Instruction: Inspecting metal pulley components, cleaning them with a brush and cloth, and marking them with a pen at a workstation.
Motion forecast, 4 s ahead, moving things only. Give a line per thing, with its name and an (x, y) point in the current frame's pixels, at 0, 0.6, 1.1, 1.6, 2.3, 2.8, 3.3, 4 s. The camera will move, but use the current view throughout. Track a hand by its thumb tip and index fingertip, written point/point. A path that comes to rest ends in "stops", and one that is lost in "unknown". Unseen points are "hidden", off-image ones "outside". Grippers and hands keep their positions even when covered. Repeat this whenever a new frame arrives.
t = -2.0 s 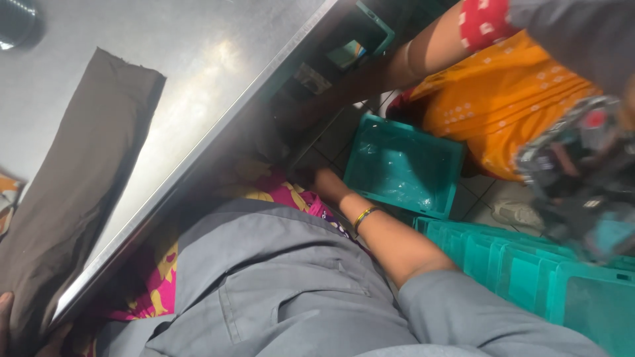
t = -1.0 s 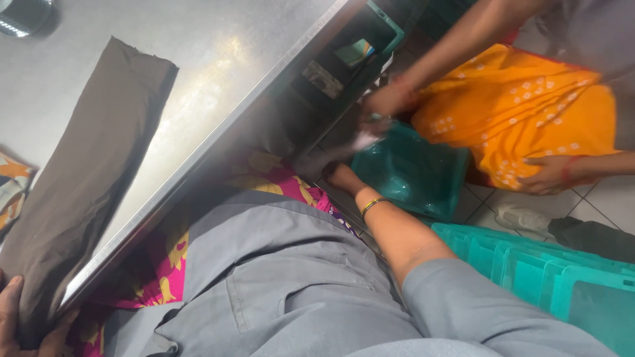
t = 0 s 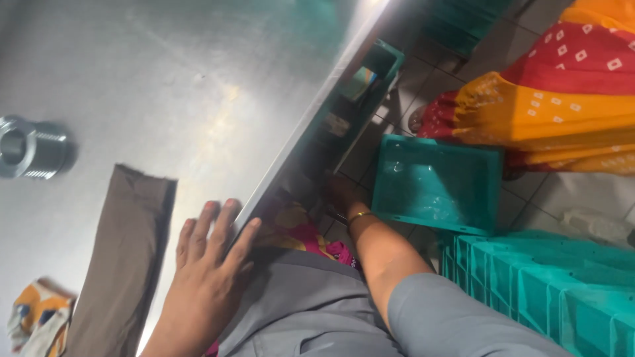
left hand: (247, 268)/(248, 220) (249, 234)/(244, 180) (227, 237)/(221, 190) (227, 229)/(225, 183) outside outside outside outside
right hand: (319, 183)/(319, 185) (326, 154)/(314, 164) (327, 195)/(327, 183) (335, 195)/(334, 190) (292, 267)/(291, 245) (250, 303)/(252, 273) (234, 330)/(229, 297) (133, 223)/(153, 201)

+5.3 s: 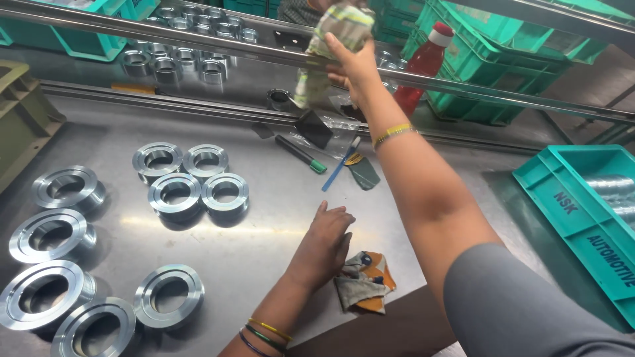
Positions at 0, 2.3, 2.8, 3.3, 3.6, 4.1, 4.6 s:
green and white striped cloth: (332, 48) outside hidden hidden hidden hidden hidden

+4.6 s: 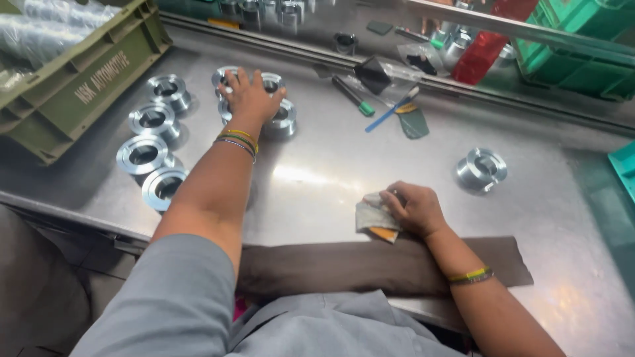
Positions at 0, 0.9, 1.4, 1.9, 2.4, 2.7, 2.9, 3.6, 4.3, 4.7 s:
grooved steel pulley: (281, 118) (302, 136) (350, 122) (354, 121) (346, 123) (353, 127) (353, 130) (334, 122) (340, 128) (335, 124)
blue toothbrush: (392, 110) (392, 110) (392, 110) (392, 110) (392, 110) (392, 110) (392, 110) (394, 99) (408, 123) (374, 106)
left hand: (284, 95)/(257, 74) (310, 153)/(294, 139) (351, 115)/(352, 114) (355, 149)/(353, 127) (349, 155)/(346, 132) (349, 161)/(355, 133) (351, 161)/(355, 135) (352, 143)/(342, 129) (358, 150)/(348, 141) (315, 108)/(350, 139)
right hand: (383, 193)/(388, 193) (428, 164)/(433, 161) (434, 136)/(446, 126) (378, 115)/(345, 128) (354, 138)/(354, 114) (377, 119)/(343, 135) (377, 120)/(345, 140) (370, 112)/(378, 109) (410, 113)/(400, 125) (383, 112)/(381, 129)

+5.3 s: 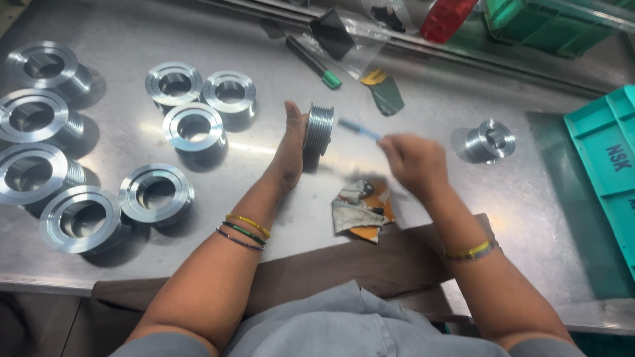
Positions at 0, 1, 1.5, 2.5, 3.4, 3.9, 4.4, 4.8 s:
grooved steel pulley: (319, 129) (339, 117) (343, 118) (339, 121) (338, 128) (332, 125) (317, 130) (360, 136)
blue toothbrush: (369, 134) (384, 141) stops
left hand: (287, 106)/(325, 134) (295, 111)/(340, 128) (295, 111)/(339, 124) (290, 106)/(336, 126) (269, 103)/(321, 121) (267, 111)/(315, 126) (258, 100)/(324, 105) (285, 103)/(350, 120)
right hand: (376, 146)/(379, 144) (330, 154)/(345, 105) (330, 146)/(346, 103) (344, 127)/(345, 108) (333, 156)/(349, 108) (348, 136)/(342, 126) (326, 153)/(322, 127) (338, 181)/(344, 156)

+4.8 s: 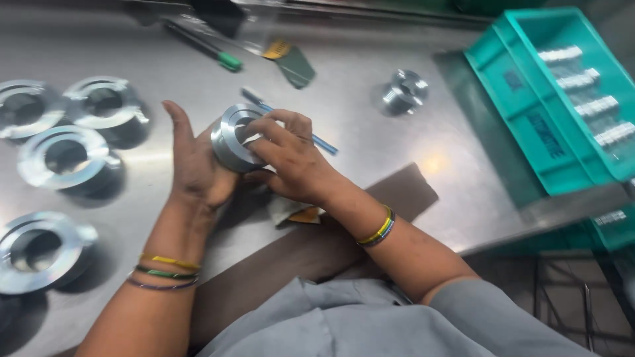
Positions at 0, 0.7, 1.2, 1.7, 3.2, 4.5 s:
grooved steel pulley: (239, 137) (424, 66) (441, 72) (461, 56) stops
grooved steel pulley: (106, 105) (91, 99) (140, 118) (207, 101) (212, 108) (193, 89)
grooved steel pulley: (405, 91) (405, 91) (404, 93) (436, 71) stops
left hand: (160, 104)/(252, 109) (165, 129)/(106, 104) (173, 127)/(156, 118) (220, 128)/(205, 104) (228, 142)/(215, 108) (156, 81)/(177, 89)
right hand: (254, 179)/(251, 151) (405, 95)/(419, 73) (394, 63)/(420, 30) (233, 75)/(190, 112) (224, 91)/(210, 89) (211, 117)/(212, 45)

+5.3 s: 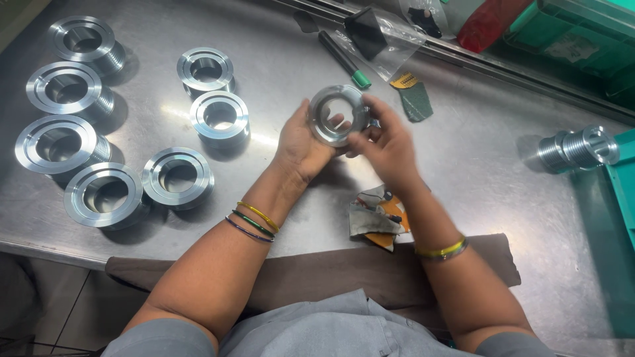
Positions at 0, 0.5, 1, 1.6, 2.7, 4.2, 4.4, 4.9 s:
grooved steel pulley: (338, 115) (345, 132) (509, 145) (539, 131) stops
grooved steel pulley: (219, 118) (219, 118) (219, 118) (266, 139) (335, 121) (330, 109) (339, 125) (314, 130)
left hand: (305, 101)/(336, 105) (304, 95)/(352, 119) (259, 120)/(221, 116) (284, 124)/(258, 137) (340, 145)/(336, 107) (315, 101)/(325, 102) (304, 92)/(328, 104) (274, 83)/(331, 107)
right hand: (348, 142)/(355, 105) (333, 171)/(335, 132) (481, 154)/(496, 149) (363, 126)/(374, 99) (354, 118)/(340, 96) (363, 106)/(341, 116) (340, 113)/(338, 104) (314, 164)/(320, 135)

